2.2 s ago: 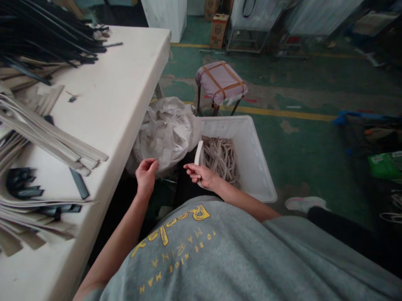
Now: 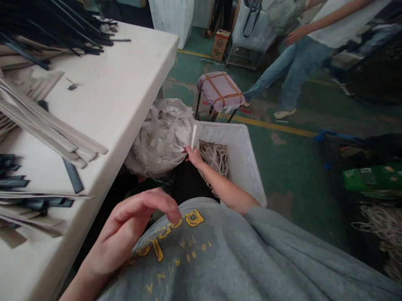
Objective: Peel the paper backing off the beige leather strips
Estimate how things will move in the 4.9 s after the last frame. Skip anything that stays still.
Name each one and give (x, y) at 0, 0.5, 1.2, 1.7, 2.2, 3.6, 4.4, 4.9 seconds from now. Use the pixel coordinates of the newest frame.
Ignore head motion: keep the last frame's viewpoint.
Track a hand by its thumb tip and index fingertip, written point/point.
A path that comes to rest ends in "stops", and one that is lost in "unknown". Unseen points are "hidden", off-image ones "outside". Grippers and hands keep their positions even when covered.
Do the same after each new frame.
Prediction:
beige leather strip: (193, 138) (178, 149) (170, 134) (170, 112) (152, 128) (153, 177) (165, 193) (166, 193)
translucent white paper strip: hidden (176, 150) (173, 154) (170, 161) (167, 180) (131, 210) (142, 189) (143, 192)
left hand: (136, 221)/(157, 210) (154, 198)/(151, 212) (167, 162)/(166, 164) (166, 181)/(166, 182) (167, 203)/(166, 210) (131, 208)/(132, 214) (138, 188)/(144, 190) (150, 187)/(152, 190)
right hand: (186, 148)/(182, 151) (176, 152)/(177, 156) (171, 141)/(172, 146) (169, 126)/(168, 132) (155, 141)/(155, 148) (151, 193)/(153, 198) (175, 198)/(183, 208) (174, 198)/(181, 206)

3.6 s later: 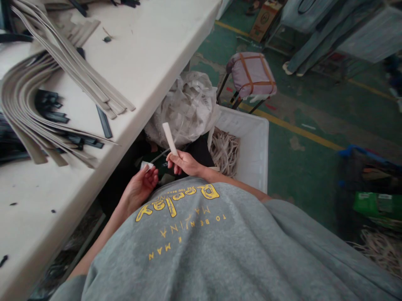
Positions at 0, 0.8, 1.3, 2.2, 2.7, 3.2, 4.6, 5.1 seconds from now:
beige leather strip: (171, 142) (180, 158) (179, 160) (175, 159) (172, 157) (171, 157) (183, 153) (191, 152)
translucent white paper strip: (147, 166) (159, 151) (159, 154) (157, 156) (165, 155) (166, 157) (171, 149) (181, 148)
left hand: (147, 165)/(148, 169) (156, 149)/(161, 152) (166, 152)/(167, 155) (167, 159)/(170, 159) (172, 158)/(174, 158) (170, 158)/(172, 157) (169, 151)/(172, 148) (180, 149)/(185, 149)
right hand: (167, 155)/(168, 161) (188, 165)/(193, 175) (186, 166)/(190, 175) (180, 158)/(174, 148) (176, 156)/(169, 147) (178, 158)/(171, 147) (189, 166)/(182, 159) (187, 152)/(182, 154)

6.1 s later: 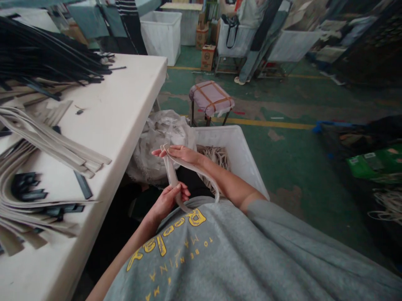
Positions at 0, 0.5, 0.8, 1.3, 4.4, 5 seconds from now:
beige leather strip: (202, 199) (163, 167) (176, 183) (184, 176) hidden hidden
translucent white paper strip: (202, 199) (190, 200) (179, 200) (188, 196) hidden hidden
bundle of beige leather strips: (55, 140) (55, 140) (55, 140) (55, 140) (46, 139) (88, 168)
left hand: (181, 184)/(185, 187) (182, 169)/(186, 171) (184, 176)/(191, 188) (191, 176)/(189, 174) (26, 122)/(27, 126) (68, 154)/(68, 158)
right hand: (163, 151)/(160, 160) (156, 171)/(152, 177) (169, 163)/(162, 173) (179, 148)/(174, 157) (201, 157)/(198, 157) (130, 151)/(127, 163)

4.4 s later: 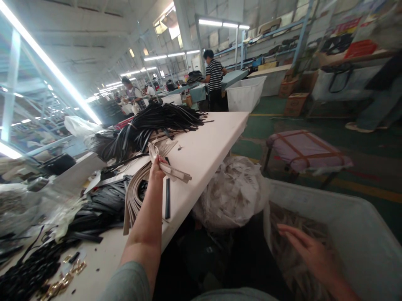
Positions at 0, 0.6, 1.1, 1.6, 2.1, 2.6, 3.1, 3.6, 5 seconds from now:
bundle of beige leather strips: (161, 165) (171, 200) (170, 191) (208, 212) (243, 236) (252, 241) (247, 233) (250, 234) (301, 247)
left hand: (160, 154)/(160, 157) (170, 181)/(169, 184) (172, 170)/(170, 173) (184, 168)/(183, 171) (246, 230)/(241, 223) (241, 236)/(237, 229) (241, 238)/(236, 242) (240, 236)/(236, 241) (220, 205)/(215, 200)
right hand: (283, 233)/(278, 228) (209, 196)/(201, 203) (186, 208)/(189, 208) unknown

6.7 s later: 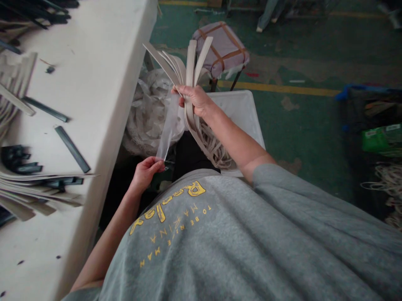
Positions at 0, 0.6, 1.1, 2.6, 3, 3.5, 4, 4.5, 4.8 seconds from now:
bundle of beige leather strips: hidden (180, 88) (207, 133) (208, 148) (191, 151) (152, 168) (162, 160) (164, 156) (173, 153)
translucent white paper strip: (168, 127) (164, 130) (153, 143) (164, 145) (142, 163) (133, 182) (145, 173) (146, 169) (150, 167)
beige leather strip: hidden hidden (180, 138) (185, 153) (171, 170) (151, 183) (159, 174) (160, 169) (164, 167)
left hand: (165, 162)/(163, 163) (167, 170)/(165, 173) (154, 137)/(154, 143) (170, 144)/(168, 147) (154, 168)/(153, 173) (149, 181)/(147, 184) (152, 172)/(150, 179) (152, 167)/(150, 173) (155, 164)/(153, 171)

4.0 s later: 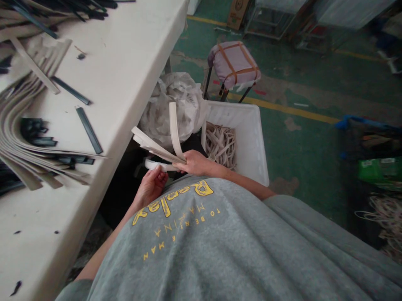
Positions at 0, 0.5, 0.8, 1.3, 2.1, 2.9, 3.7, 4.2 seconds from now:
bundle of beige leather strips: (171, 154) (173, 151) (182, 149) (180, 147) (193, 139) (206, 139) (205, 120) (195, 109)
translucent white paper strip: (153, 165) (154, 161) (158, 159) (165, 156) (167, 155) (179, 153) (211, 174) (203, 172)
beige leather strip: (166, 167) (167, 163) (171, 161) (173, 159) (173, 158) (186, 157) (193, 169) (197, 171)
left hand: (159, 165)/(156, 171) (159, 160)/(157, 165) (163, 158)/(160, 164) (169, 155)/(164, 161) (166, 155)/(167, 155) (171, 150)/(177, 148) (189, 151)/(192, 152) (191, 142)/(194, 143)
right hand: (176, 167)/(180, 171) (177, 164)/(180, 168) (182, 161)/(186, 165) (182, 159)/(184, 163) (184, 153)/(183, 151) (197, 159)/(201, 160) (195, 130)/(190, 133) (183, 123)/(184, 127)

